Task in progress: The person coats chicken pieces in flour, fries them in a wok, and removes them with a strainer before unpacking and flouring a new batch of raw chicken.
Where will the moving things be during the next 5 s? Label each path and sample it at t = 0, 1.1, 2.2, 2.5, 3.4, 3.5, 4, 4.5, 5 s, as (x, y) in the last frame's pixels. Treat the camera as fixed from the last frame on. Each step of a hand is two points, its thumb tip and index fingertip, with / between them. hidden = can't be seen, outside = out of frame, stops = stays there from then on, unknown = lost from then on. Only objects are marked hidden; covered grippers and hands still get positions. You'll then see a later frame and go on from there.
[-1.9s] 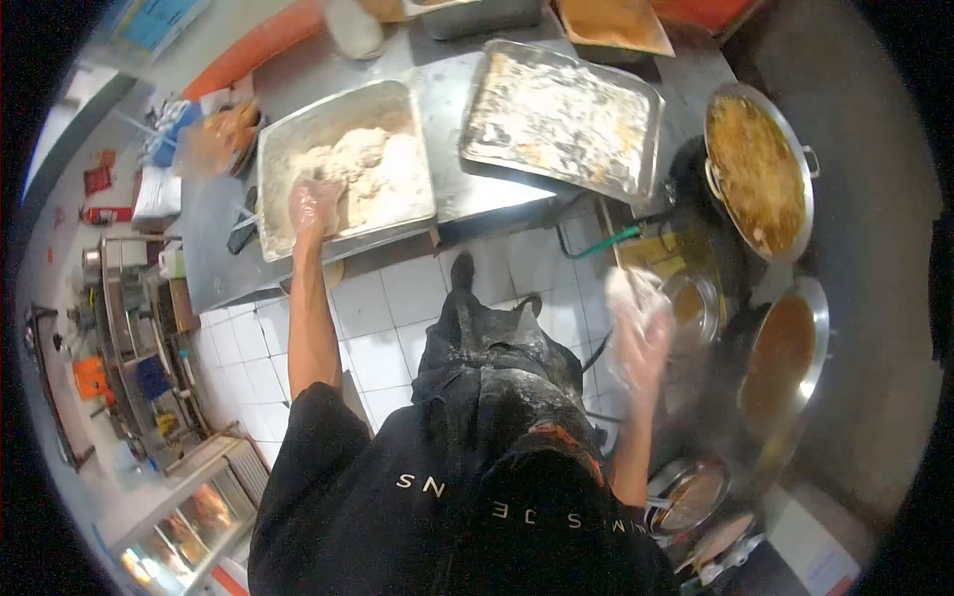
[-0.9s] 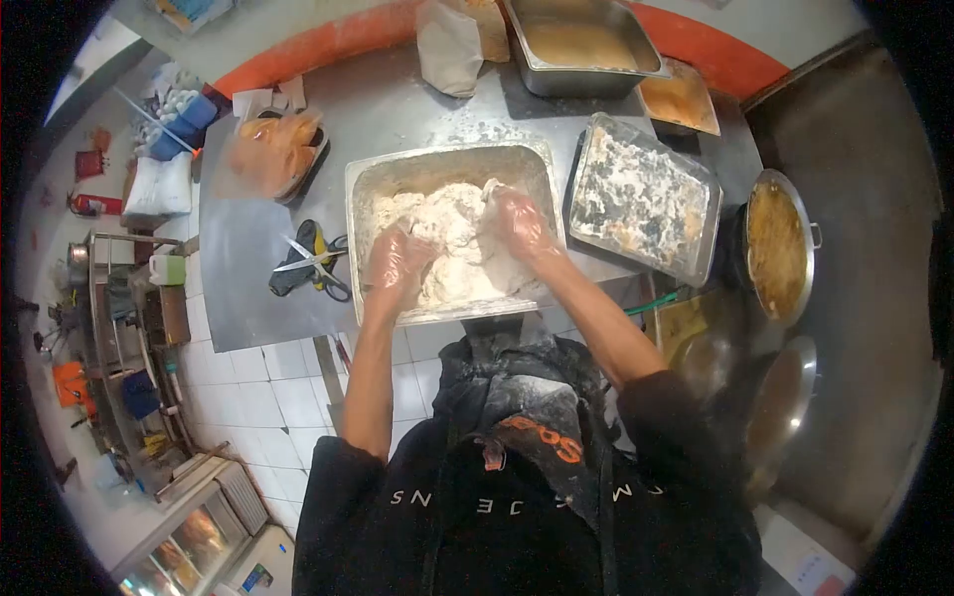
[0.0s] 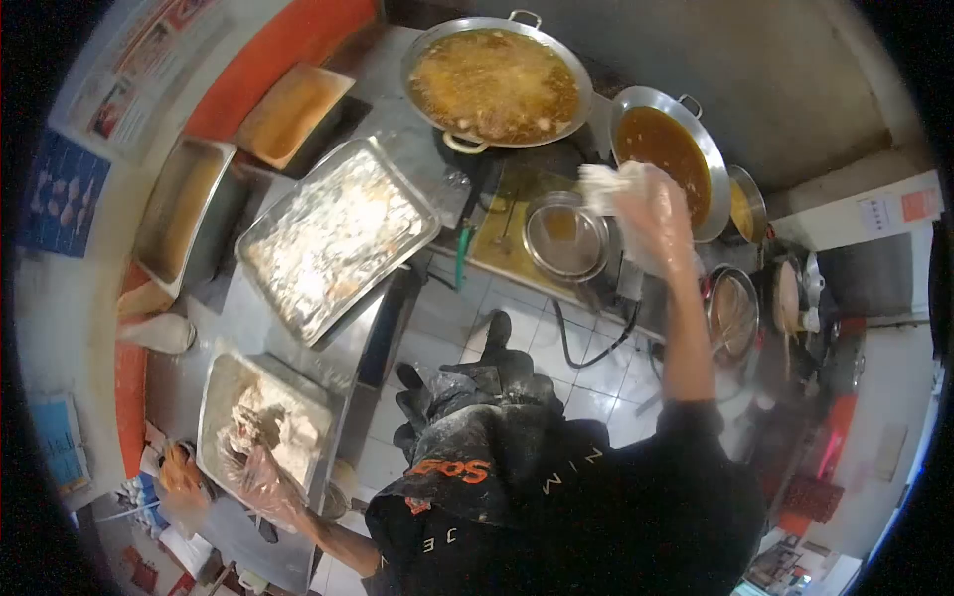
flour-coated chicken piece: (243, 432) (649, 130) hidden hidden hidden hidden hidden hidden hidden
flour-coated chicken piece: hidden hidden hidden hidden (262, 413) (259, 423) (247, 412) (242, 420) (392, 290)
flour-coated chicken piece: hidden hidden (254, 430) (249, 430) (258, 440) (261, 445) (265, 439) (251, 474) (241, 439)
left hand: (253, 455)/(247, 444) (672, 140)/(671, 137) (268, 440)/(251, 438) (265, 440)/(244, 435) (270, 455)/(246, 434) (273, 460)/(248, 439) (275, 448)/(252, 440) (265, 462)/(250, 455) (246, 468)/(248, 459)
right hand: (618, 190)/(629, 186) (669, 313)/(668, 308) (278, 421)/(277, 409) (270, 408)/(275, 399) (282, 430)/(268, 412) (281, 436)/(264, 417) (253, 412)/(246, 397) (254, 428)/(231, 405) (400, 305)/(407, 271)

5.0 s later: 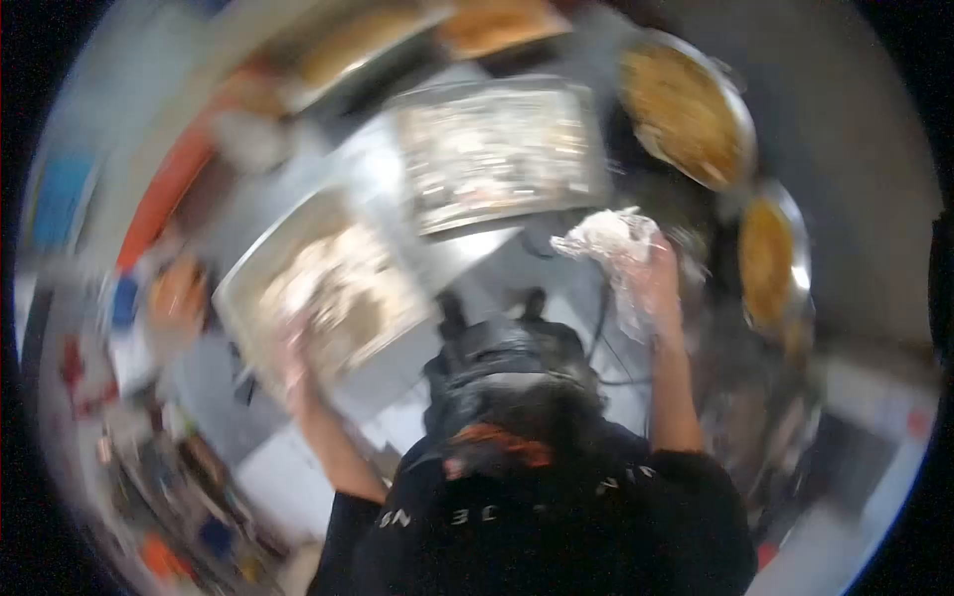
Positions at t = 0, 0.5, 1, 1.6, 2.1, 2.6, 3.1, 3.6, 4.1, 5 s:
flour-coated chicken piece: (602, 234) (777, 311) hidden hidden hidden hidden hidden hidden hidden hidden
flour-coated chicken piece: (303, 286) (642, 216) (793, 238) hidden hidden hidden hidden hidden hidden hidden
flour-coated chicken piece: hidden hidden hidden hidden hidden hidden (337, 240) (362, 229) (801, 301) hidden
flour-coated chicken piece: hidden hidden hidden hidden hidden (299, 284) (308, 262) (292, 274) (524, 178) (779, 236)
left hand: (293, 321)/(295, 310) (628, 187)/(621, 179) (797, 238)/(789, 235) (822, 238)/(821, 225) (823, 100)/(792, 65) (309, 284)/(294, 285) (328, 263)/(309, 264) (292, 280)/(279, 260) (500, 180)/(487, 139) (786, 245)/(785, 236)
right hand: (609, 252)/(620, 226) (781, 304)/(787, 307) (810, 361)/(807, 364) (763, 454)/(752, 464) (765, 327)/(773, 304) (364, 284)/(359, 258) (345, 257)/(345, 247) (383, 240)/(390, 230) (802, 288)/(802, 295) (812, 406)/(813, 408)

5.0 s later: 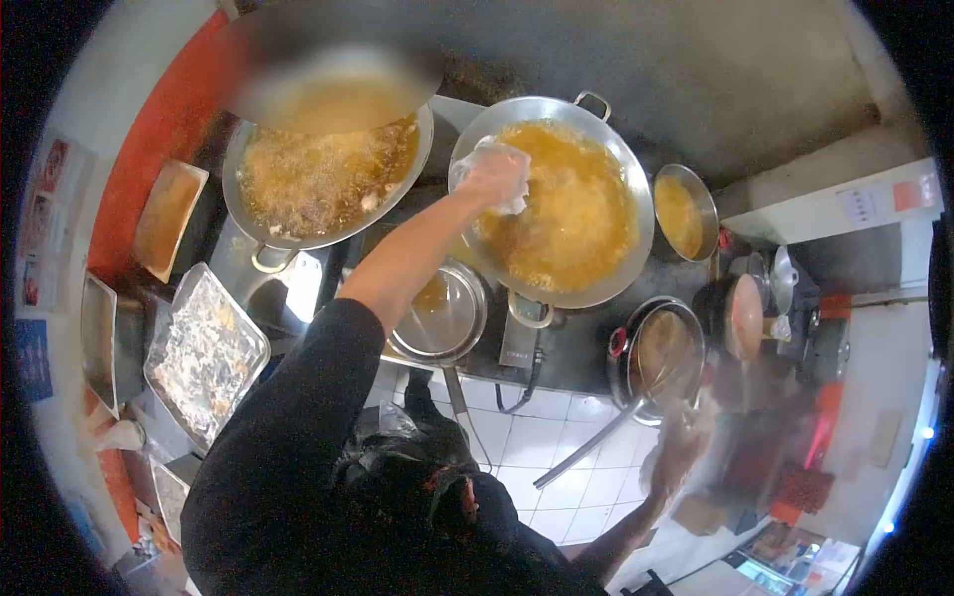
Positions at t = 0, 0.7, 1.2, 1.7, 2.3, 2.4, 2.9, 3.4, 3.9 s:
flour-coated chicken piece: hidden hidden (192, 508) (195, 505) (182, 513) (186, 509) (252, 407) (616, 239) hidden
flour-coated chicken piece: hidden hidden (192, 531) (197, 525) (189, 532) (189, 528) (178, 536) (200, 346) (563, 159)
left hand: (522, 183)/(515, 173) (159, 489)/(149, 484) (189, 534)/(195, 528) (202, 526)/(200, 526) (192, 536)/(194, 533) (190, 535)/(195, 531) (178, 528)/(172, 520) (190, 362)/(184, 343) (569, 160)/(554, 148)
right hand: (677, 404)/(692, 391) (217, 491)/(219, 462) (196, 510)/(196, 507) (200, 506)/(194, 502) (194, 519)/(181, 509) (198, 522)/(184, 509) (275, 441)/(280, 410) (606, 238)/(612, 233) (672, 348)/(673, 353)

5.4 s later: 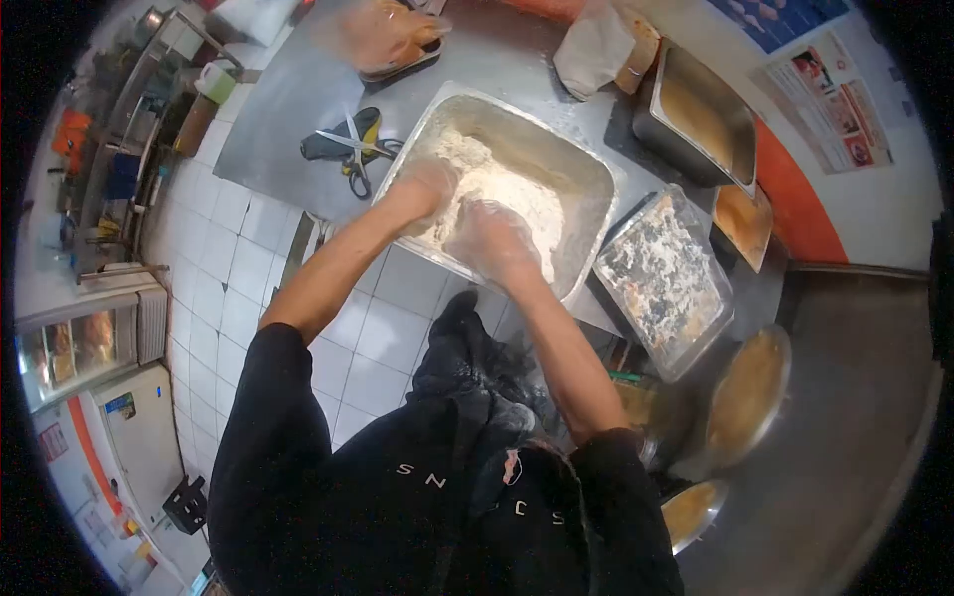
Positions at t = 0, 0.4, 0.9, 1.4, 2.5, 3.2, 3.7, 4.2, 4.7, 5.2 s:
flour-coated chicken piece: hidden hidden hidden (493, 232) (569, 222) (572, 232) (560, 224) (700, 433) (649, 541) hidden
flour-coated chicken piece: hidden hidden hidden (467, 184) (479, 201) (477, 185) (477, 175) (574, 207) (740, 489) (703, 527)
left hand: (438, 192)/(443, 184) (449, 181)/(456, 170) (471, 212)/(476, 200) (458, 199)/(464, 194) (463, 171)/(461, 177) (486, 213)/(470, 187) (471, 183)/(454, 183) (566, 166)/(592, 171) (750, 488)/(754, 478) (709, 529)/(712, 523)
right hand: (460, 236)/(476, 218) (513, 220)/(532, 204) (478, 246)/(485, 231) (493, 253)/(504, 233) (550, 239)/(563, 224) (559, 248)/(573, 235) (544, 245)/(560, 228) (694, 451)/(702, 440) (653, 546)/(650, 551) (594, 592)/(587, 592)

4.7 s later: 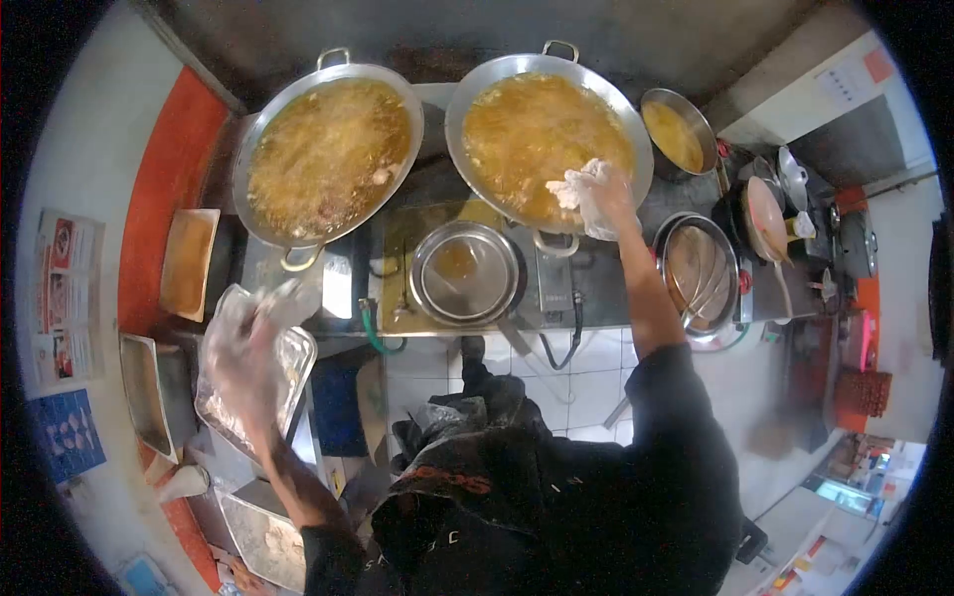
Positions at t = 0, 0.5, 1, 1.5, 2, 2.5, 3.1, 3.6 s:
flour-coated chicken piece: (289, 304) (515, 117) hidden hidden hidden hidden hidden hidden
flour-coated chicken piece: hidden hidden hidden hidden (253, 533) (278, 506) (259, 522) (251, 515)
flour-coated chicken piece: hidden hidden hidden hidden (273, 549) (276, 548) (262, 548) (250, 552)
left hand: (264, 311)/(258, 298) (514, 104)/(504, 102) (510, 31)/(501, 31) (176, 462)/(181, 459) (272, 557)/(272, 556) (277, 549)/(277, 549) (266, 550)/(267, 550) (248, 551)/(246, 548)
right hand: (581, 181)/(596, 172) (667, 290)/(674, 288) (683, 326)/(691, 321) (394, 380)/(374, 339) (266, 536)/(259, 529) (285, 511)/(282, 498) (264, 522)/(256, 514) (264, 529)/(260, 520)

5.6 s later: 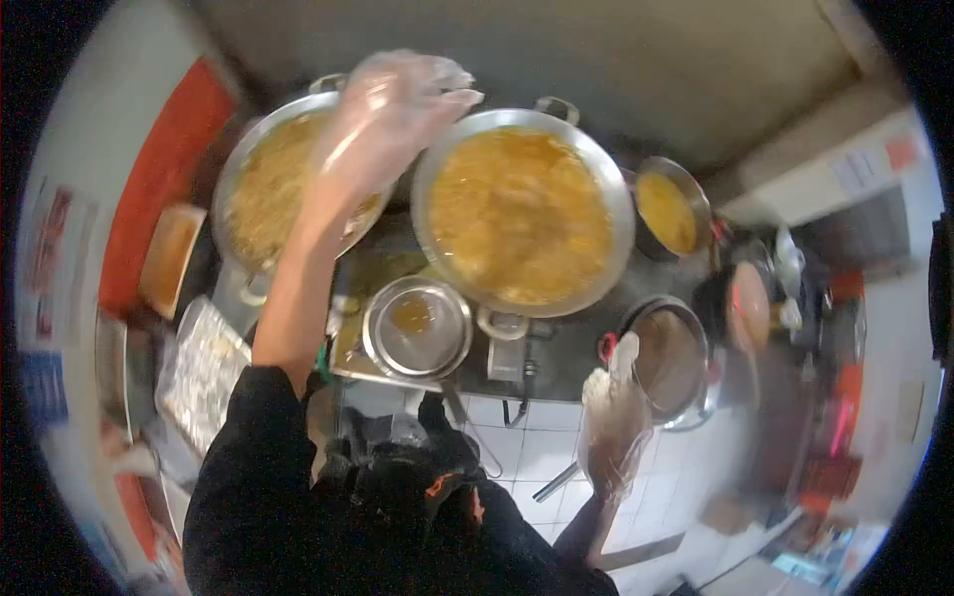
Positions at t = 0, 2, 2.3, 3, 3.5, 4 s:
flour-coated chicken piece: hidden (201, 516) (180, 517) (582, 210) (594, 202) hidden
flour-coated chicken piece: hidden (205, 536) (193, 543) (203, 386) (488, 220) hidden
left hand: (457, 102)/(441, 87) (212, 543)/(206, 537) (189, 548)/(185, 540) (199, 398)/(177, 374) (488, 228)/(492, 219) (321, 165)/(318, 148)
right hand: (592, 404)/(613, 384) (203, 522)/(197, 515) (197, 529)/(185, 510) (590, 212)/(609, 198) (696, 308)/(714, 290) (647, 381)/(667, 355)

